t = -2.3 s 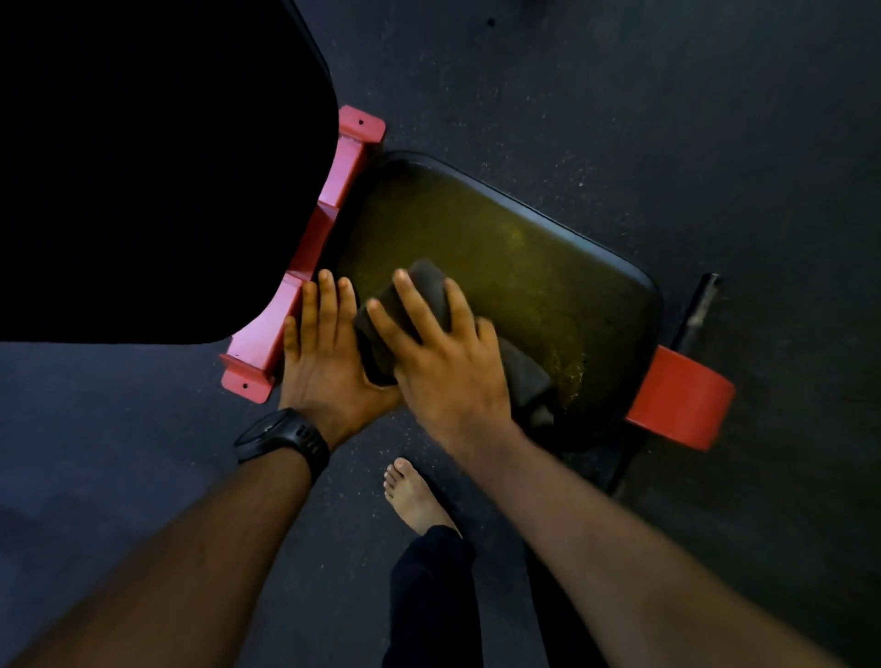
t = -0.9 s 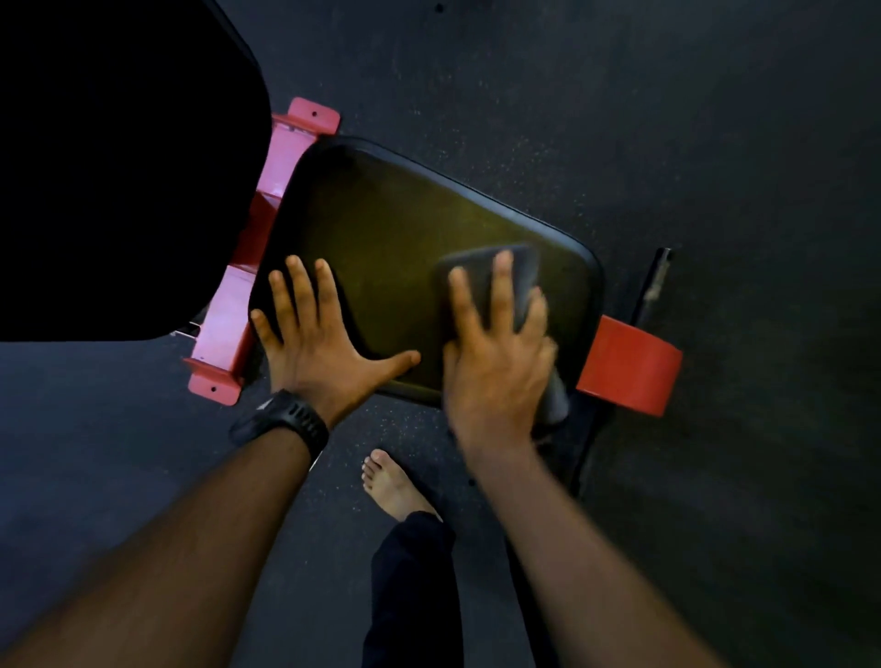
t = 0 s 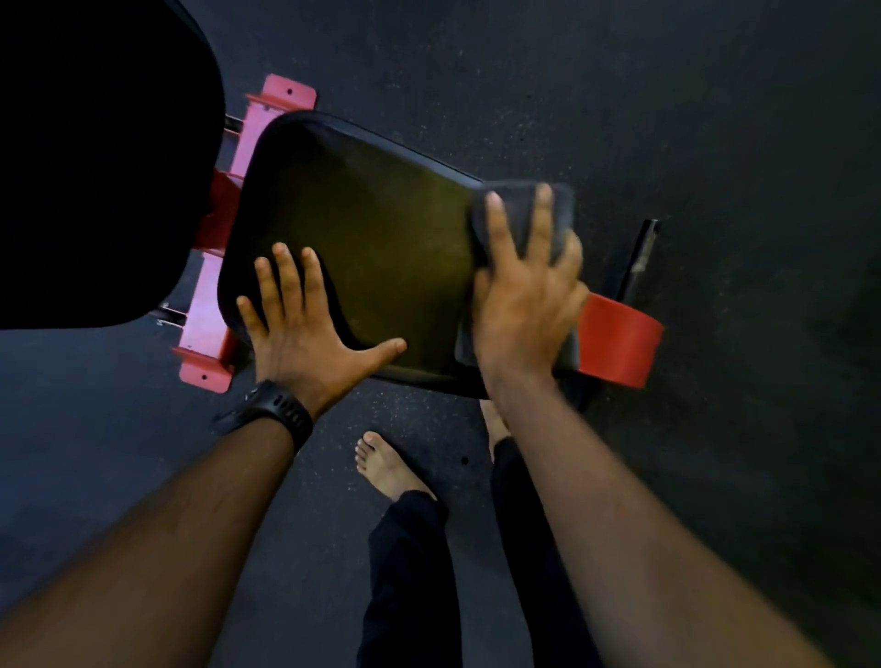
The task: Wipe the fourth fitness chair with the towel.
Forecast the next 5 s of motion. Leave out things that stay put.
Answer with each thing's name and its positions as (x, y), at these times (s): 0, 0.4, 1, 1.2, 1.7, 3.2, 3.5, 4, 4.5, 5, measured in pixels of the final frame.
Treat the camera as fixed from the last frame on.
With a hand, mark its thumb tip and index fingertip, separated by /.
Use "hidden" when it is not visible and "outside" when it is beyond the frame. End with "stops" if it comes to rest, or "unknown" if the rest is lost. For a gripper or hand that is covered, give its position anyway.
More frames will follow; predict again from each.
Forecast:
dark gray towel: (520, 273) (491, 255) (429, 260) (427, 259) (380, 196) outside hidden hidden hidden hidden
left hand: (402, 346)/(305, 251) (402, 343)/(313, 254) (381, 318)/(305, 252) (375, 317)/(289, 257) (357, 302)/(251, 248) unknown
right hand: (481, 277)/(505, 197) (452, 268)/(447, 179) (384, 260)/(363, 193) (384, 273)/(364, 204) (327, 201)/(307, 136) unknown

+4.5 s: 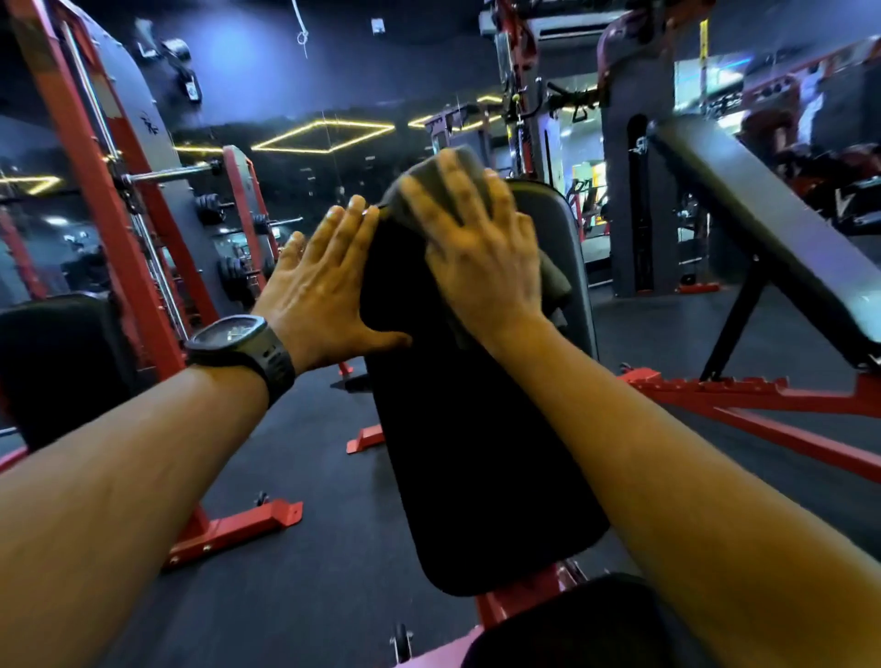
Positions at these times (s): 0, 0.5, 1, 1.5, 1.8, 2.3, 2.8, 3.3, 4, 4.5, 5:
dark gray towel: (471, 241) (499, 236) (488, 288) (491, 339) (445, 432) (445, 446) (499, 427) (483, 339) (480, 308) (492, 351) (498, 370)
left hand: (415, 335)/(368, 201) (419, 344)/(364, 213) (420, 346)/(373, 233) (408, 363)/(371, 257) (411, 376)/(368, 262) (413, 366)/(372, 262) (416, 373)/(375, 269) (419, 367)/(378, 267) (419, 360)/(377, 264) (395, 346)/(376, 268) (414, 383)/(381, 293)
right hand: (432, 239)/(416, 179) (464, 227)/(452, 167) (457, 292)/(444, 233) (465, 339)/(453, 291) (402, 435)/(402, 377) (399, 448)/(410, 394) (454, 419)/(471, 363) (443, 342)/(438, 279) (448, 318)/(439, 259) (467, 352)/(453, 301) (462, 373)/(458, 322)

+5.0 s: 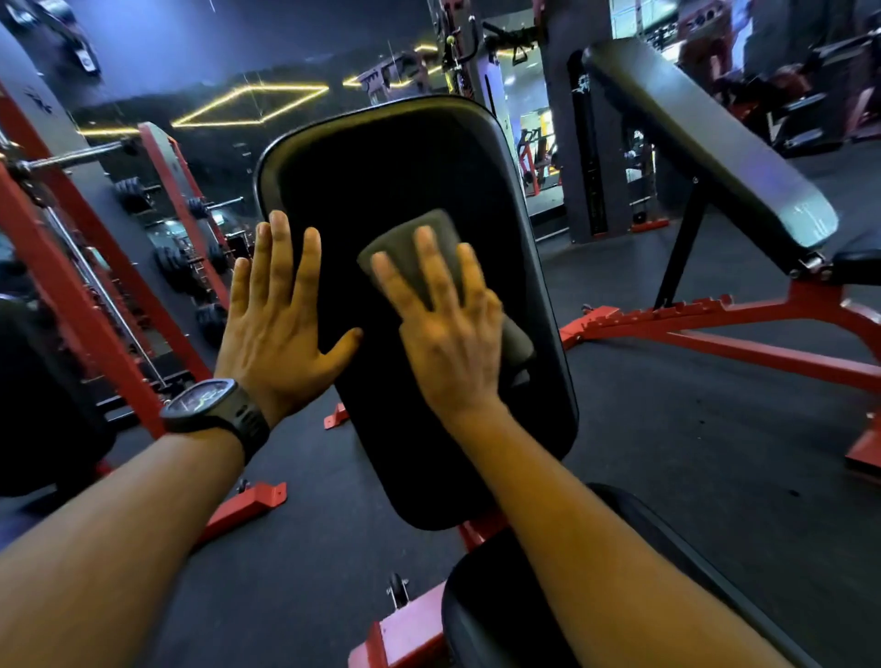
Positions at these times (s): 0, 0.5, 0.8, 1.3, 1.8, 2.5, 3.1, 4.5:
dark gray towel: (440, 300) (464, 243) (484, 380) (500, 412) (490, 429) (466, 395) (527, 412) (520, 359)
left hand: (356, 326)/(305, 233) (371, 341)/(315, 248) (378, 354)/(319, 255) (385, 371)/(324, 267) (388, 381)/(328, 281) (388, 377)/(327, 286) (401, 406)/(341, 313) (403, 403)/(346, 315)
right hand: (405, 309)/(392, 254) (436, 249)/(422, 191) (448, 381)/(467, 320) (469, 410)/(491, 353) (460, 425)/(492, 376) (445, 394)/(466, 341) (508, 405)/(548, 364) (492, 360)/(507, 304)

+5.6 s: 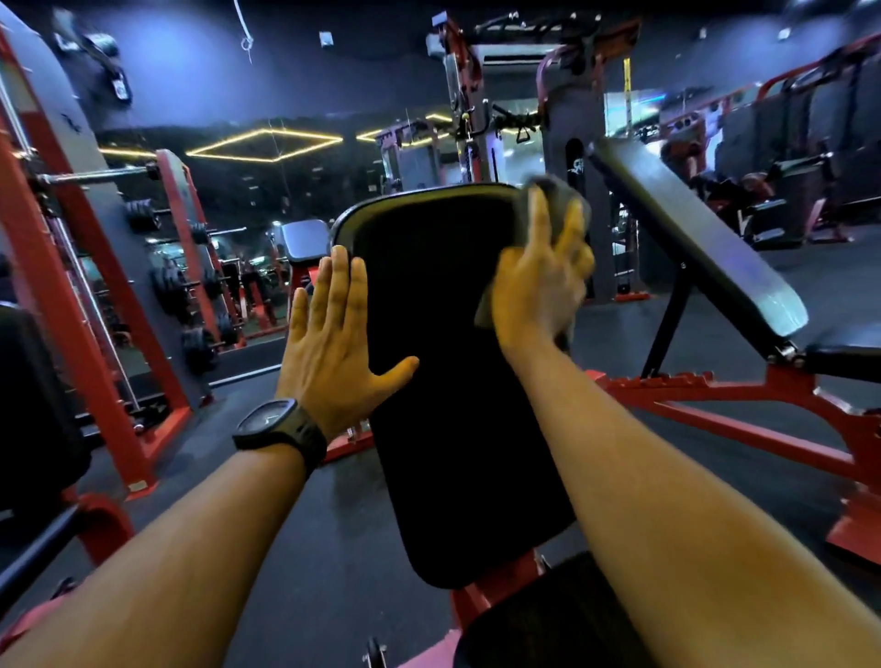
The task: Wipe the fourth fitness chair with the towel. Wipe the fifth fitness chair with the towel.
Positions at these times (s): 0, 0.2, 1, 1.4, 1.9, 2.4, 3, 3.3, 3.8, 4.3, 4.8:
dark gray towel: (540, 255) (486, 318) (182, 62) outside (181, 56) (320, 96) (429, 128) (454, 135) (533, 133) (598, 142) (618, 154)
left hand: (414, 354)/(351, 259) (413, 324)/(354, 244) (159, 33)/(162, 21) outside (167, 14)/(176, 27) (313, 63)/(321, 70) (428, 99)/(439, 101) (455, 108)/(465, 108) (538, 102)/(545, 106) (611, 113)/(612, 118) (630, 134)/(638, 137)
right hand: (519, 250)/(533, 187) (450, 320)/(456, 258) (188, 35)/(232, 8) outside outside/(213, 44) (334, 57)/(344, 79) (444, 95)/(453, 107) (464, 110)/(478, 115) (547, 105)/(562, 114) (619, 121)/(624, 117) (616, 142)/(639, 132)

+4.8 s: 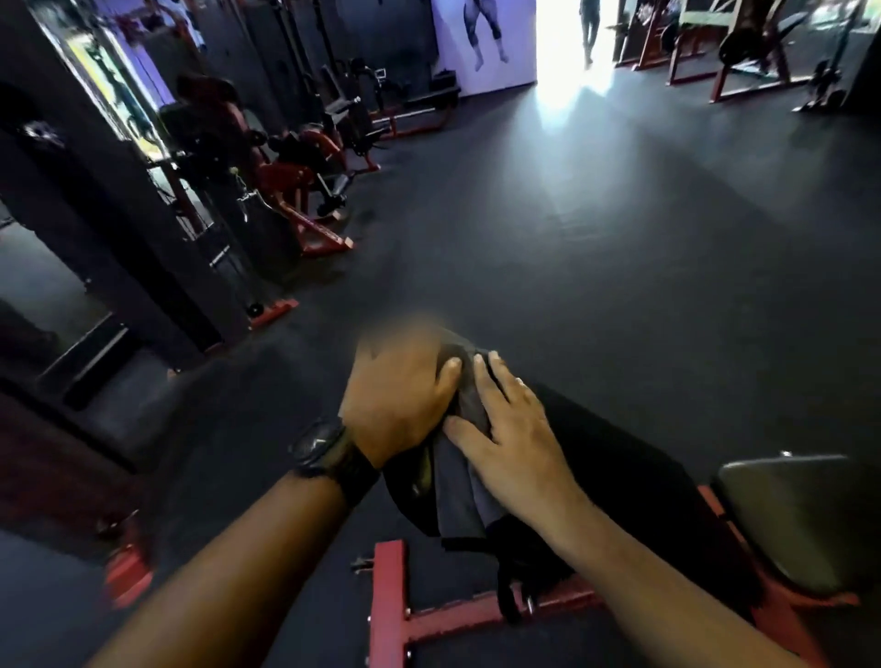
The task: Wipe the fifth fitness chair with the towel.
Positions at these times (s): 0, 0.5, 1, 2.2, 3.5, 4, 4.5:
dark gray towel: (468, 448) (474, 420) (494, 441) (514, 390) (519, 403) (535, 405) (541, 411)
left hand: (451, 358)/(443, 334) (438, 373)/(432, 331) (442, 361)/(428, 328) (465, 378)/(429, 325) (488, 383)/(460, 338) (496, 394)/(478, 347) (508, 396)/(487, 352)
right hand: (445, 414)/(474, 348) (432, 421)/(460, 341) (453, 440)/(451, 366) (494, 380)/(502, 338) (486, 394)/(489, 341) (511, 393)/(507, 348) (521, 398)/(515, 354)

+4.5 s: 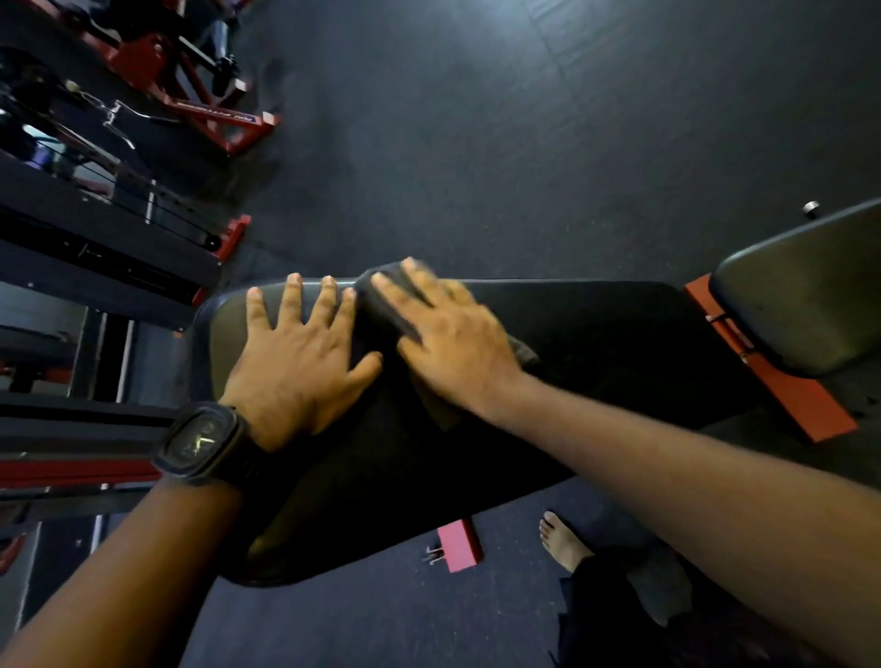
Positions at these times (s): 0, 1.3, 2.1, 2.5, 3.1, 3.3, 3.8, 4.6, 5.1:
dark gray towel: (434, 339) (530, 392) (573, 333) (540, 309) (607, 325) (564, 355) (582, 354) (648, 346) (671, 353)
left hand: (374, 346)/(348, 286) (436, 344)/(390, 280) (482, 336)/(434, 281) (487, 332)/(440, 280) (501, 329)/(463, 284) (514, 328)/(469, 286) (539, 326)/(494, 282) (560, 326)/(521, 285) (576, 325)/(536, 287)
right hand: (401, 335)/(382, 276) (489, 390)/(478, 328) (535, 332)/(535, 284) (514, 302)/(499, 263) (570, 323)/(573, 276) (533, 355)/(514, 311) (546, 350)/(528, 310) (613, 343)/(609, 300) (633, 350)/(631, 306)

